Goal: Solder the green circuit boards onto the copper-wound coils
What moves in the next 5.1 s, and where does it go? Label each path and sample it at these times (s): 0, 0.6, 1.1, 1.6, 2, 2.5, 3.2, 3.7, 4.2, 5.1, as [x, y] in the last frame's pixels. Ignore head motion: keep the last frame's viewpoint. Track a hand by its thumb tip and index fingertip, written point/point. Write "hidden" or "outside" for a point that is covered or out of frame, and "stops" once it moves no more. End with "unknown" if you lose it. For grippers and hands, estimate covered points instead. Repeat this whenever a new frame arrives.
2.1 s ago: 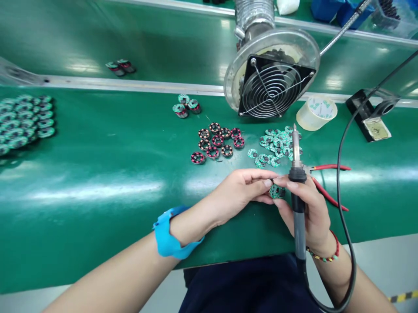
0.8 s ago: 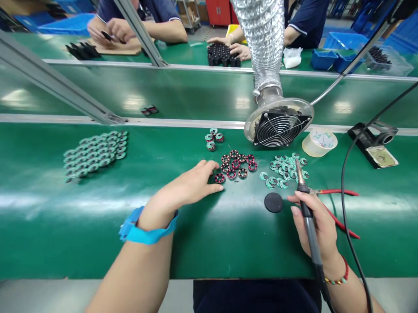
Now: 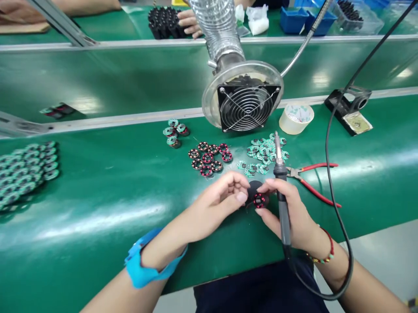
soldering iron: [283, 202] [277, 203] [277, 208] [289, 193] [278, 193] [285, 198] [287, 190] [273, 197] [272, 197] [269, 202]
red copper-wound coil: [260, 200] [260, 199] [257, 200] [267, 187] [255, 191] [257, 192] [255, 191] [248, 191] [253, 195] [254, 191]
green circuit board: [242, 165] [242, 165] [242, 165] [242, 165] [245, 166] [249, 173] [265, 189] [253, 194] [254, 193] [253, 189]
left hand: [248, 195]/[251, 192] [245, 188]/[239, 197] [243, 177]/[239, 190] [231, 173]/[226, 183] [239, 169]/[244, 167] [250, 175]/[246, 171] [254, 195]/[257, 191] [242, 194]/[247, 192] [246, 190]/[248, 196] [251, 188]/[251, 193]
right hand: [262, 208]/[263, 183] [258, 205]/[256, 188] [257, 208]/[254, 190] [265, 194]/[264, 173] [260, 196]/[258, 176] [266, 195]/[263, 179] [266, 197]/[270, 170] [259, 202]/[253, 179] [258, 199]/[253, 176] [257, 194]/[246, 183]

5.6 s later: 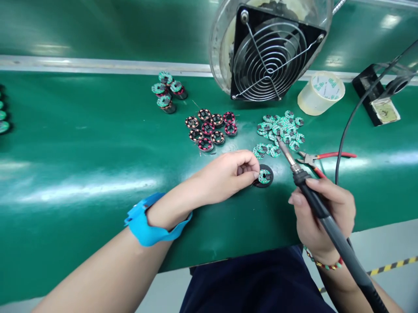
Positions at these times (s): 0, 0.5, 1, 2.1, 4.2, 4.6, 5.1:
soldering iron: [321, 211] [332, 222] [329, 221] [283, 190] [328, 201] [278, 191] [280, 188]
right hand: [293, 197]/[305, 181] [304, 214]/[305, 200] [298, 213]/[304, 201] [268, 182]/[261, 159] [297, 191]/[310, 161] [267, 183]/[255, 164] [263, 182]/[263, 160]

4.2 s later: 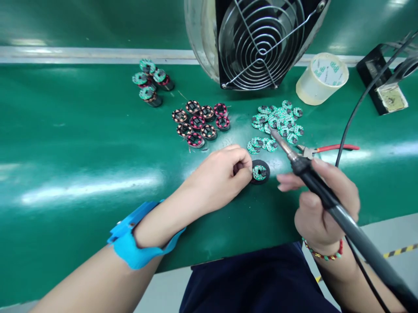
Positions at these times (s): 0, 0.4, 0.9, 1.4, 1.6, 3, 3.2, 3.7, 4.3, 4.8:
soldering iron: [328, 200] [275, 188] [277, 185] [276, 205] [284, 198] [328, 200] [286, 185] [294, 188] [302, 192] [290, 194]
green circuit board: [259, 172] [258, 173] [259, 171] [259, 171] [260, 171] [260, 170] [260, 170] [266, 174] [273, 176] [268, 176]
left hand: [247, 167]/[247, 176] [249, 165]/[244, 175] [248, 173]/[248, 177] [255, 171]/[253, 178] [251, 167]/[252, 177] [247, 168]/[248, 178] [247, 168]/[248, 178] [257, 179]/[266, 169] [266, 169]/[272, 160] [271, 171]/[284, 176]
right hand: [294, 188]/[309, 156] [263, 180]/[250, 160] [259, 179]/[257, 156] [264, 191]/[251, 171] [268, 186]/[258, 164] [298, 187]/[308, 158] [264, 180]/[264, 153] [269, 181]/[273, 156] [273, 186]/[282, 166] [268, 183]/[266, 164]

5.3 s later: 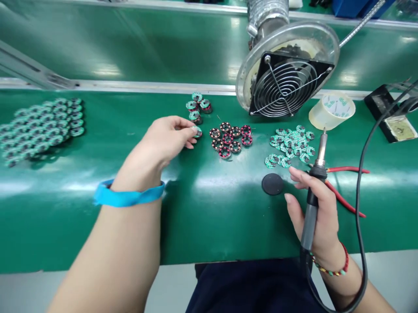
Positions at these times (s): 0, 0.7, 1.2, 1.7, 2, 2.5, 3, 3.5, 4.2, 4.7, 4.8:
soldering iron: [312, 205] [309, 206] [312, 210] [302, 206] [302, 204] [307, 210] [300, 212] [299, 213] [298, 213] [304, 209] [304, 208]
red copper-wound coil: [197, 134] [199, 121] stops
green circuit board: [197, 132] [198, 118] stops
copper-wound coil: [215, 133] [213, 134] [283, 211] [283, 192] [284, 191] [286, 195] [281, 196] [280, 198] [279, 197] [284, 192] [283, 192]
left hand: [198, 129]/[197, 127] [213, 139]/[216, 130] [267, 201]/[292, 211] [284, 196]/[273, 201] [278, 188]/[272, 198] [270, 168]/[264, 178] [273, 175]/[264, 180] [271, 176]/[263, 179] [279, 189]/[269, 191] [282, 196]/[268, 200] [281, 193]/[267, 198]
right hand: [287, 198]/[301, 174] [286, 198]/[295, 175] [283, 216]/[290, 182] [280, 200]/[288, 178] [281, 198]/[289, 176] [281, 203]/[289, 182] [278, 205]/[279, 186] [278, 205]/[278, 188] [279, 202]/[277, 184] [281, 200]/[284, 179] [281, 199]/[285, 178]

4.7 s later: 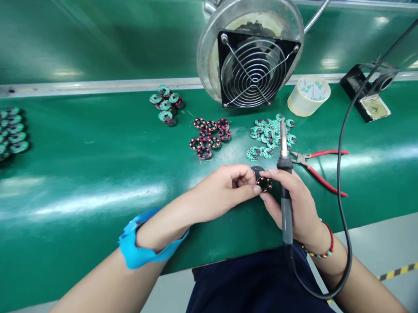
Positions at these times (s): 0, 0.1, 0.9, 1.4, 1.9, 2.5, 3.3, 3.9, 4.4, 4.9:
soldering iron: [286, 197] [286, 197] [296, 185] [292, 180] [299, 182] [301, 180] [276, 183] [276, 186] [303, 198] [318, 213]
copper-wound coil: [265, 183] [264, 183] [271, 172] [258, 177] stops
green circuit board: [251, 155] [251, 155] [251, 155] [253, 155] [269, 154] [276, 173] [257, 177] [255, 179] [257, 178] [257, 177]
left hand: [264, 188]/[251, 194] [262, 185]/[250, 191] [234, 150]/[227, 159] [247, 153]/[249, 151] [270, 159]/[261, 158] [253, 181]/[258, 175] [248, 176]/[249, 182] [251, 175]/[251, 180] [246, 175]/[248, 181] [246, 174]/[246, 181]
right hand: [264, 192]/[262, 170] [265, 191]/[264, 169] [271, 182]/[271, 158] [274, 178]/[270, 156] [277, 177]/[278, 157] [275, 182]/[285, 152] [260, 185]/[255, 160] [261, 177]/[251, 161] [277, 189]/[282, 162] [295, 213]/[288, 193]

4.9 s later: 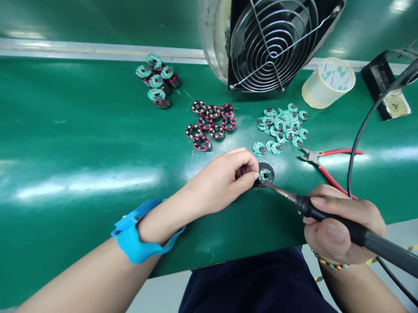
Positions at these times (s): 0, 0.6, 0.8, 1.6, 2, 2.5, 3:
soldering iron: [346, 229] [344, 227] [343, 228] [299, 200] [287, 193] [285, 190] [284, 206]
left hand: [252, 172]/[253, 179] [252, 172]/[252, 179] [252, 172]/[252, 178] [251, 172]/[252, 178] [251, 173]/[252, 180] [258, 181]/[259, 183] [261, 177]/[258, 183]

